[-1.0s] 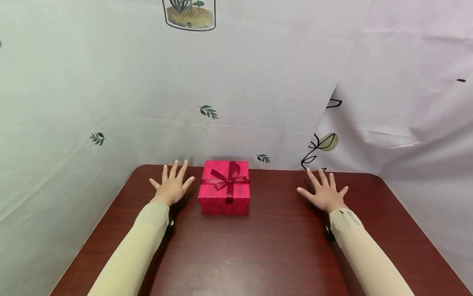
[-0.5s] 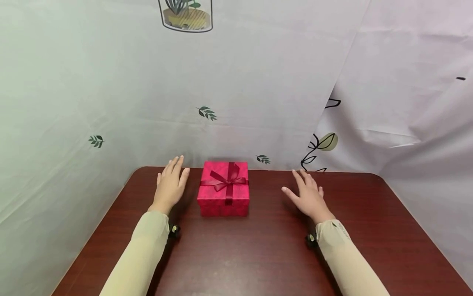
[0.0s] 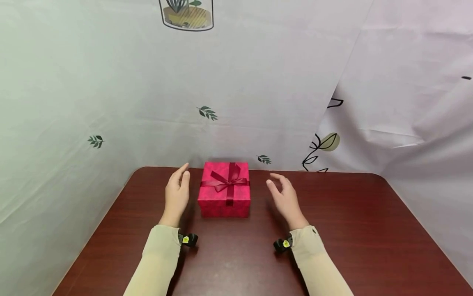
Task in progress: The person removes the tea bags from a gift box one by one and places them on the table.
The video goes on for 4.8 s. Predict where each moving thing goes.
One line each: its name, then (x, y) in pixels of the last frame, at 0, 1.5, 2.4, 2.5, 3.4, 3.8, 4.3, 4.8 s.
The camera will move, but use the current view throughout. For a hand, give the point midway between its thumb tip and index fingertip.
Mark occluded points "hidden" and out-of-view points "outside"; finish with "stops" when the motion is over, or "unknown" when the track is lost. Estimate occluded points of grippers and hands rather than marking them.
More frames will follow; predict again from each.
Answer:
red gift box lid with ribbon bow: (225, 183) (225, 182) (225, 180) (225, 179) (223, 172) (220, 171) (207, 173) (188, 173)
left hand: (182, 168) (199, 180) (202, 186) (202, 186) (196, 174) (189, 169) (175, 168) (153, 166)
right hand: (266, 178) (244, 191) (243, 190) (243, 190) (243, 184) (240, 184) (228, 187) (208, 189)

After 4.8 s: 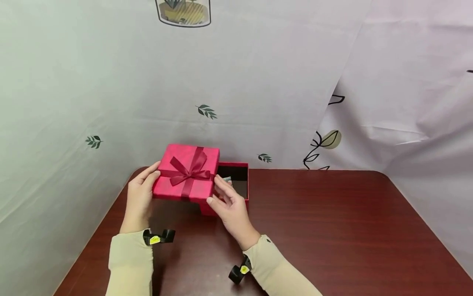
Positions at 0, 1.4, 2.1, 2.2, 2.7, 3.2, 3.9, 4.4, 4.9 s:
red gift box lid with ribbon bow: (187, 173) (165, 190) (170, 195) (170, 195) (171, 196) (162, 195) stops
left hand: (152, 166) (133, 186) (140, 192) (141, 193) (143, 193) (147, 184) (175, 171) (197, 179) (203, 185)
right hand: (207, 189) (175, 204) (180, 209) (179, 209) (180, 210) (181, 213) (209, 204) (231, 181) (230, 174)

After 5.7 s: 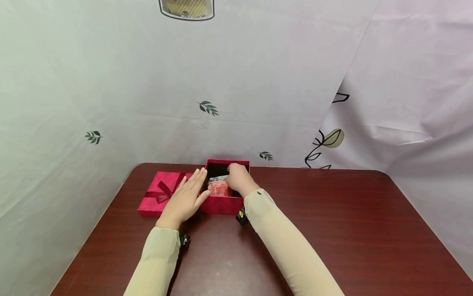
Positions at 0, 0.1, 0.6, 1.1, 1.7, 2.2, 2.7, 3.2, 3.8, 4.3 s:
red and black tea bag: (219, 189) (219, 189) (218, 189) (218, 189) (218, 189) (218, 187) (221, 183) (232, 176) (252, 170) (266, 171)
right hand: (224, 175) (224, 179) (225, 184) (225, 187) (223, 190) (222, 181) (225, 175) (241, 167) (265, 162) (278, 164)

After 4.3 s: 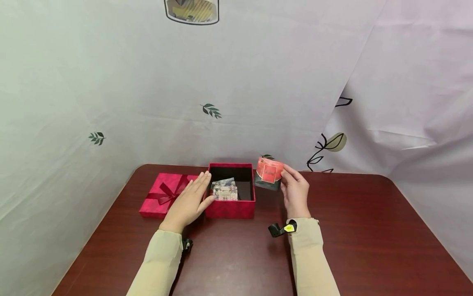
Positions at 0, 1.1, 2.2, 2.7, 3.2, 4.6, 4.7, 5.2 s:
red and black tea bag: (268, 174) (269, 188) (267, 190) stops
right hand: (280, 167) (279, 181) (276, 181) (271, 176) (259, 174) (227, 179) (226, 182) (228, 192)

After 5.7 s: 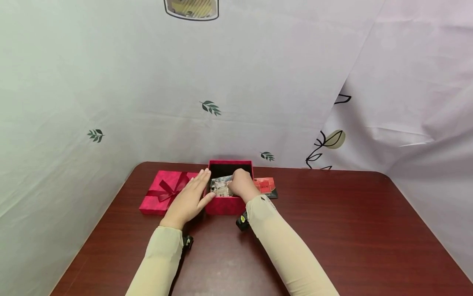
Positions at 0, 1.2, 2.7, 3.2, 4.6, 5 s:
cream floral tea bag: (222, 190) (222, 185) (257, 176) (274, 176) (290, 186) (289, 187)
right hand: (225, 187) (223, 175) (266, 165) (283, 166) (299, 179) (298, 181)

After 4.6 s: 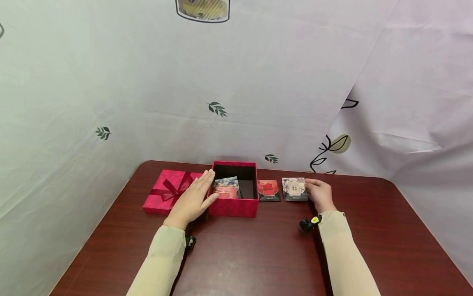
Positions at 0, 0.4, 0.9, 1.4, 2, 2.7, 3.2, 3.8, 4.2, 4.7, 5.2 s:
right hand: (303, 183) (302, 185) (302, 185) (296, 179) (272, 175) (245, 169) (235, 176) (233, 186) stops

